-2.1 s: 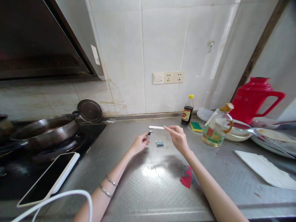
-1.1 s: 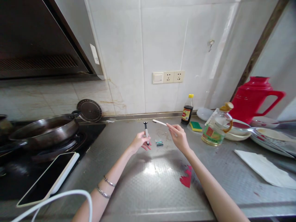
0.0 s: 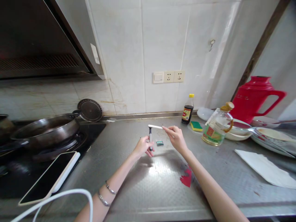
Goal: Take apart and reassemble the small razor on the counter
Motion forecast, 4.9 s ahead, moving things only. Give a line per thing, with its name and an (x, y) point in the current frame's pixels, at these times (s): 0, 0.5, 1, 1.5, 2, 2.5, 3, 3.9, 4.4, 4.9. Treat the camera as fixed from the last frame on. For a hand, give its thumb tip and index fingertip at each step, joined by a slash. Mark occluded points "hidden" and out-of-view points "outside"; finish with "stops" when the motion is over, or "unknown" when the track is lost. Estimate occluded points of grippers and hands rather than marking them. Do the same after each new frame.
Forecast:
white toothbrush: (163, 128) (165, 128) (164, 129) (166, 127) (170, 125) (159, 141) (156, 144) (157, 142) (153, 144) (149, 149)
right hand: (168, 132)/(163, 127) (169, 132)/(164, 127) (168, 132)/(163, 129) (170, 131)/(166, 127) (171, 129)/(168, 124) (160, 142)/(156, 146) (158, 144)/(156, 149) (157, 144)/(156, 150) (154, 144)/(152, 150) (152, 149)/(148, 149)

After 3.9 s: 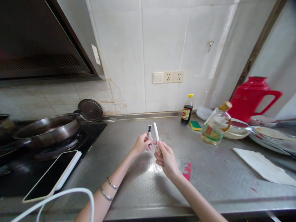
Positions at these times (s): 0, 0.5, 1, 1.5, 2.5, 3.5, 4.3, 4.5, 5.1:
white toothbrush: (158, 141) (154, 142) (149, 147) (156, 144) (151, 147) (161, 119) (157, 127) stops
left hand: (153, 140)/(152, 138) (152, 140)/(152, 138) (151, 138)/(150, 137) (148, 137)/(148, 135) (147, 138)/(148, 137) (150, 137)/(149, 137) (146, 132)/(148, 138) stops
right hand: (158, 143)/(156, 148) (154, 143)/(153, 148) (152, 147)/(148, 148) (157, 152)/(156, 141) (156, 154)/(154, 142) (161, 122)/(159, 117) (156, 128)/(154, 126) stops

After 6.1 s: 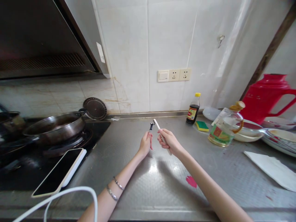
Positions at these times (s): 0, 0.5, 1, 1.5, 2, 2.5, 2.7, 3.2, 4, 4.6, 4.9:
white toothbrush: (161, 134) (160, 137) (160, 137) (159, 142) (160, 138) (170, 139) (168, 140) (167, 143) (171, 143) (164, 148) (172, 134)
right hand: (159, 129)/(159, 132) (157, 133)/(157, 136) (157, 132)/(157, 137) (158, 135)/(157, 139) (157, 135)/(157, 140) (169, 143)/(169, 132) (168, 145)/(165, 134) (168, 149)/(164, 137) (170, 151)/(167, 139) (166, 153)/(161, 142) (172, 138)/(169, 130)

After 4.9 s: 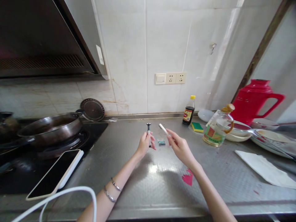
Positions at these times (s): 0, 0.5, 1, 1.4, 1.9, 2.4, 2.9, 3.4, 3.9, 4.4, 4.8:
white toothbrush: (168, 134) (163, 130) (162, 130) (161, 131) (165, 130) (159, 133) (161, 138) (161, 137) (160, 139) (162, 137) (162, 138)
left hand: (151, 133)/(152, 134) (153, 137)/(153, 136) (153, 138)/(154, 137) (153, 137)/(153, 137) (153, 136)/(153, 137) (149, 132)/(153, 139) (151, 133)/(153, 143) (151, 133)/(153, 143) (150, 133)/(153, 142) (152, 134)/(151, 139) (152, 134)/(151, 139)
right hand: (169, 137)/(166, 131) (161, 131)/(157, 129) (160, 131)/(156, 128) (160, 131)/(156, 129) (163, 131)/(159, 128) (159, 134)/(156, 127) (161, 141)/(159, 132) stops

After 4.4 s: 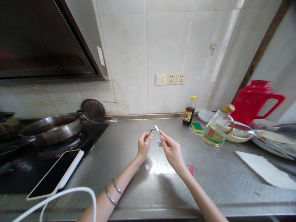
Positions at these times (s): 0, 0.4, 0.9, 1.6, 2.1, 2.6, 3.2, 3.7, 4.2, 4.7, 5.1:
black and silver razor handle: (150, 134) (150, 135) (150, 135) (150, 139) (150, 139) (146, 140) (148, 142) (150, 143) (150, 144) (148, 141) (149, 141)
white toothbrush: (162, 138) (162, 139) (166, 144) (165, 153) (158, 157) (163, 132) (161, 134) (161, 133) (164, 133) (163, 132) (162, 145)
right hand: (162, 140)/(159, 132) (162, 142)/(159, 134) (167, 148)/(165, 139) (165, 158)/(163, 146) (159, 160)/(155, 148) (163, 134)/(158, 128) (160, 134)/(154, 131) (160, 134)/(154, 130) (161, 134)/(155, 130) (160, 132)/(158, 128) (160, 135)/(156, 139)

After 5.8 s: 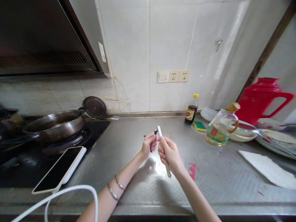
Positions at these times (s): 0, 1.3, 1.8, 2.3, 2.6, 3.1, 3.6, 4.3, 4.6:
white toothbrush: (163, 148) (163, 153) (172, 153) (170, 152) (172, 150) (167, 152) (170, 137) stops
right hand: (160, 137)/(159, 142) (161, 141)/(159, 149) (171, 144)/(165, 146) (169, 146)/(163, 146) (171, 146)/(164, 146) (167, 149)/(160, 150) (169, 137)/(164, 136) (169, 135)/(165, 135) (170, 136)/(167, 135)

